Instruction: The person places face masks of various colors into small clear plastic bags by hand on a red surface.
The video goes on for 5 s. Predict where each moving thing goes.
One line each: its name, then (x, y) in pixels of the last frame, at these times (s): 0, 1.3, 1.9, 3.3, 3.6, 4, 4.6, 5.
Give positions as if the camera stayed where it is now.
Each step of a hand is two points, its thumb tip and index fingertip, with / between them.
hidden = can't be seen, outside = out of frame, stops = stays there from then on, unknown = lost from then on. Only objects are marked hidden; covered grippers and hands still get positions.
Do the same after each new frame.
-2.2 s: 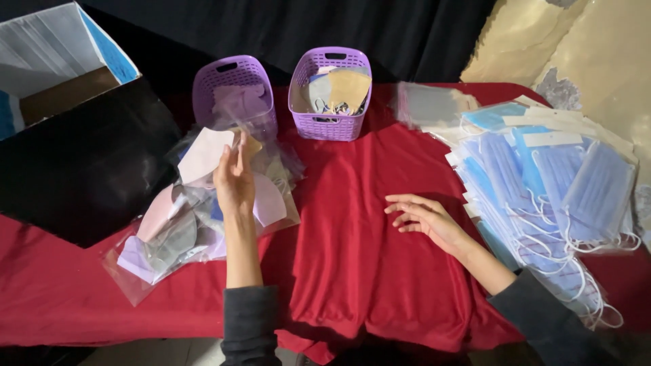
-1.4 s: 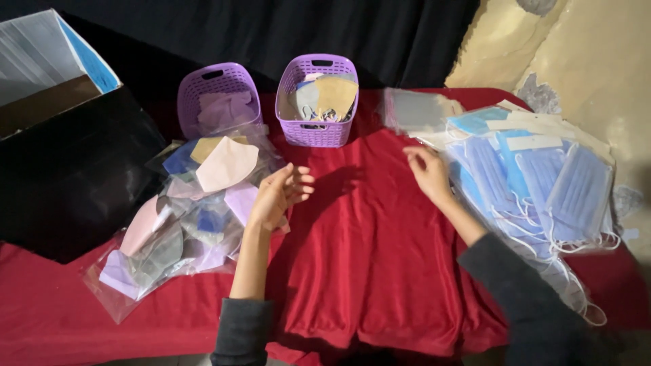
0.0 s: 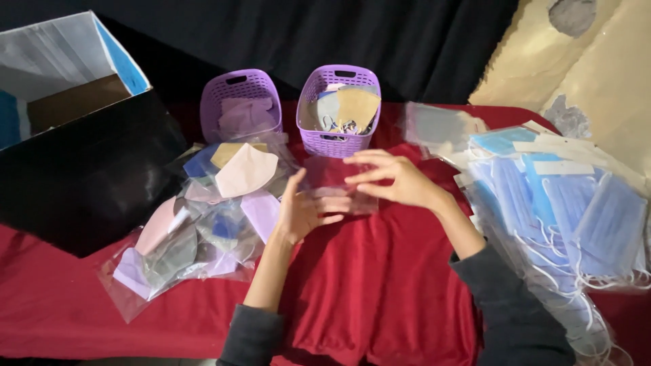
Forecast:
tan face mask: (357, 107) (352, 106) (356, 105) (425, 213) (422, 212) (402, 222) (393, 232) (396, 230)
clear plastic bag: (341, 186) (327, 191) (328, 188) (335, 186) (336, 185) (345, 194) (358, 177) (378, 193)
left hand: (300, 170)/(346, 192) (324, 180)/(327, 190) (327, 181)/(329, 192) (333, 179)/(330, 191) (335, 180)/(333, 190) (339, 180)/(342, 186) (362, 190)/(371, 191) (381, 201)/(388, 204)
right hand: (359, 189)/(347, 182) (362, 107)/(365, 104) (373, 97)/(373, 90) (436, 203)/(441, 183) (429, 213)/(452, 218) (412, 219)/(413, 214) (405, 229)/(401, 205) (405, 225)/(400, 209)

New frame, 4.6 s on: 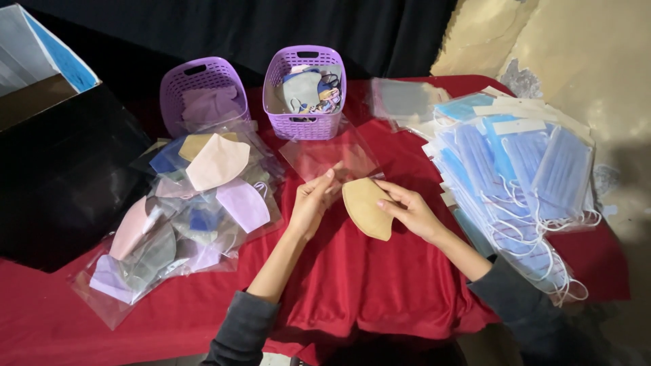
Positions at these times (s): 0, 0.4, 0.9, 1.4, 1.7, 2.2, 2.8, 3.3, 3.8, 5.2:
tan face mask: (367, 207) (370, 206) (365, 195) (361, 195) (355, 192) (359, 171) (326, 155) (187, 152) (182, 162) (182, 162)
clear plastic bag: (328, 158) (348, 172) (341, 169) (359, 167) (351, 165) (353, 174) (324, 167) (189, 154) (182, 162) (182, 162)
left hand: (333, 170)/(342, 170) (352, 179)/(360, 181) (354, 186)/(356, 194) (369, 194)/(368, 196) (366, 197)/(363, 194) (373, 209)/(365, 177) (329, 173)/(321, 159) (239, 153)/(225, 154) (206, 159)/(228, 139) (297, 160)/(312, 161)
right hand: (379, 203)/(373, 181) (378, 200)/(372, 185) (383, 194)/(380, 184) (383, 193)/(378, 186) (379, 204)/(377, 200) (386, 193)/(380, 186) (390, 192)/(373, 188) (381, 199)/(369, 196) (381, 202)/(371, 199) (417, 106)/(421, 104)

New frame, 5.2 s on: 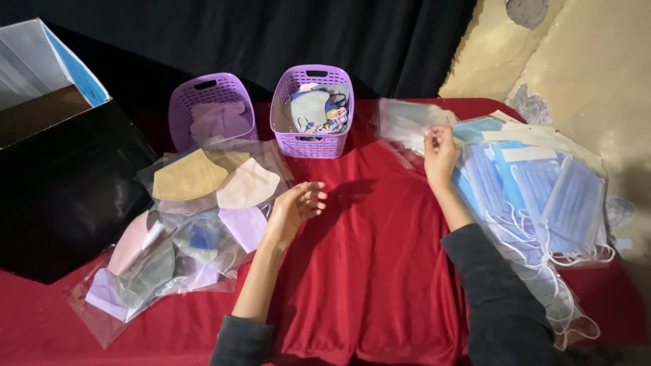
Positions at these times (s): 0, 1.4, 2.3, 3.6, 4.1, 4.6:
light grey face mask: (309, 109) (309, 109) (309, 110) (361, 227) (373, 213) (381, 244)
clear plastic bag: (412, 132) (346, 227) (342, 231) (354, 252) (356, 248) (357, 241)
left hand: (306, 183)/(321, 183) (331, 210)/(332, 198) (334, 212)/(335, 203) (344, 199)/(356, 204) (363, 226)/(363, 211) (370, 244)/(375, 228)
right hand: (428, 131)/(433, 129) (344, 121)/(339, 114) (323, 109)/(326, 98) (380, 238)/(382, 231) (384, 224)/(390, 223) (366, 252)/(367, 221)

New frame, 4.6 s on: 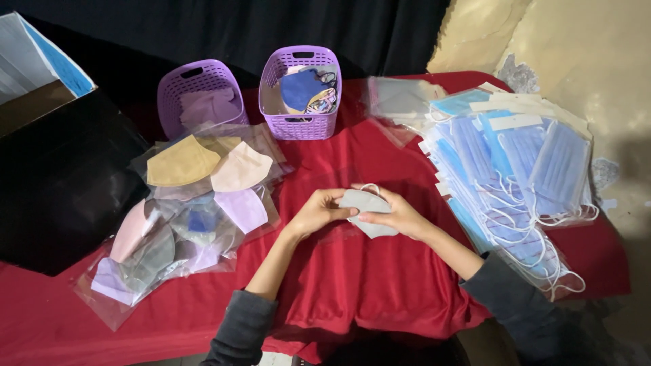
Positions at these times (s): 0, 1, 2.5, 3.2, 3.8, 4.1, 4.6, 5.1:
light grey face mask: (368, 211) (371, 202) (368, 208) (371, 205) (374, 204) (374, 206) (368, 203) (353, 184)
clear plastic bag: (346, 211) (342, 201) (333, 174) (329, 169) (334, 169) (337, 169) (344, 172) (343, 173)
left hand: (358, 213)/(362, 198) (332, 203)/(320, 168) (326, 182)/(299, 154) (332, 186)/(311, 153) (339, 189)/(336, 173) (346, 194)/(341, 171) (351, 203)/(346, 177) (355, 199)/(342, 171)
right hand: (354, 220)/(354, 191) (363, 208)/(367, 202) (363, 209)/(363, 202) (363, 207)/(363, 199) (365, 206)/(368, 197) (365, 208)/(367, 201) (365, 204)/(366, 193) (367, 199)/(367, 190)

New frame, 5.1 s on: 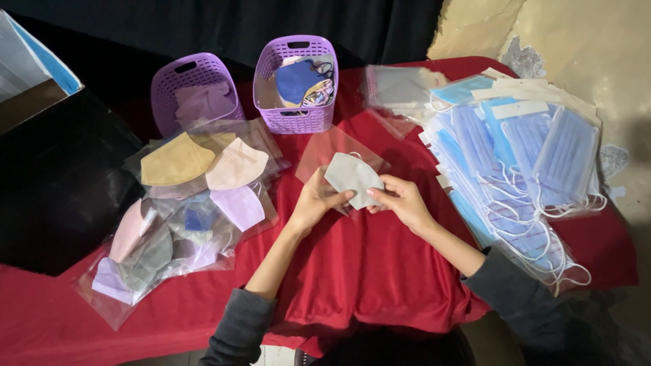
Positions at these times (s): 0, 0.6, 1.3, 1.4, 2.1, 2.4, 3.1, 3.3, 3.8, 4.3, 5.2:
light grey face mask: (353, 179) (343, 170) (218, 138) (167, 151) (173, 165) stops
clear plastic bag: (343, 168) (340, 170) (228, 141) (176, 151) (176, 166) stops
dark blue face mask: (298, 80) (298, 80) (298, 80) (298, 80) (298, 80) (298, 80) (298, 80) (296, 86) (304, 68) (322, 178) (337, 217)
left hand: (355, 194)/(342, 165) (352, 182)/(347, 177) (245, 146)/(242, 156) (194, 140)/(196, 145) (208, 153)/(234, 142) (248, 151)/(263, 142) (290, 166)/(300, 158) (292, 167)/(303, 159) (294, 171)/(304, 161) (317, 171)/(315, 157) (326, 184)/(326, 173)
right hand: (368, 193)/(368, 184) (371, 189)/(370, 182) (377, 183)/(371, 177) (375, 186)/(369, 179) (370, 192)/(365, 185) (369, 192)/(362, 188) (317, 82)/(315, 77) (309, 89)/(315, 74) (329, 62)/(331, 64) (349, 169)/(350, 148) (396, 144)/(399, 143)

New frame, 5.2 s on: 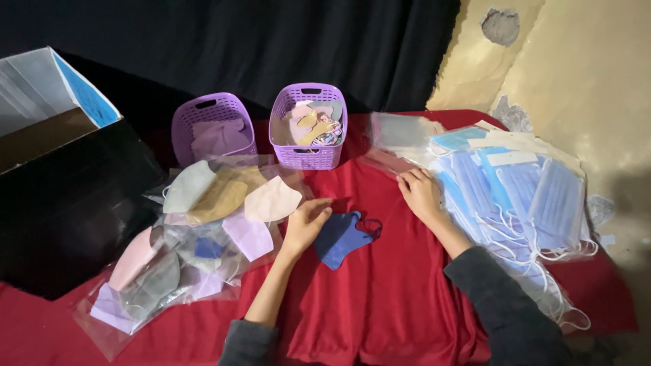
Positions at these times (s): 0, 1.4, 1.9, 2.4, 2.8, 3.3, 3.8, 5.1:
dark blue face mask: (342, 238) (342, 238) (342, 238) (342, 238) (342, 238) (336, 233) (349, 237) (364, 211)
clear plastic bag: (389, 161) (370, 179) (337, 200) (340, 199) (334, 201) (316, 194) stops
left hand: (331, 209)/(331, 199) (320, 189)/(344, 203) (325, 199)/(335, 196) (336, 211)/(337, 202) (317, 198)/(316, 196) (306, 191)/(305, 189) stops
right hand: (397, 178)/(399, 177) (384, 190)/(381, 187) (365, 228)/(363, 226) (367, 225)/(366, 224) (371, 205)/(370, 195) (333, 270)/(333, 235) (367, 239)/(363, 235) (375, 221)/(373, 213)

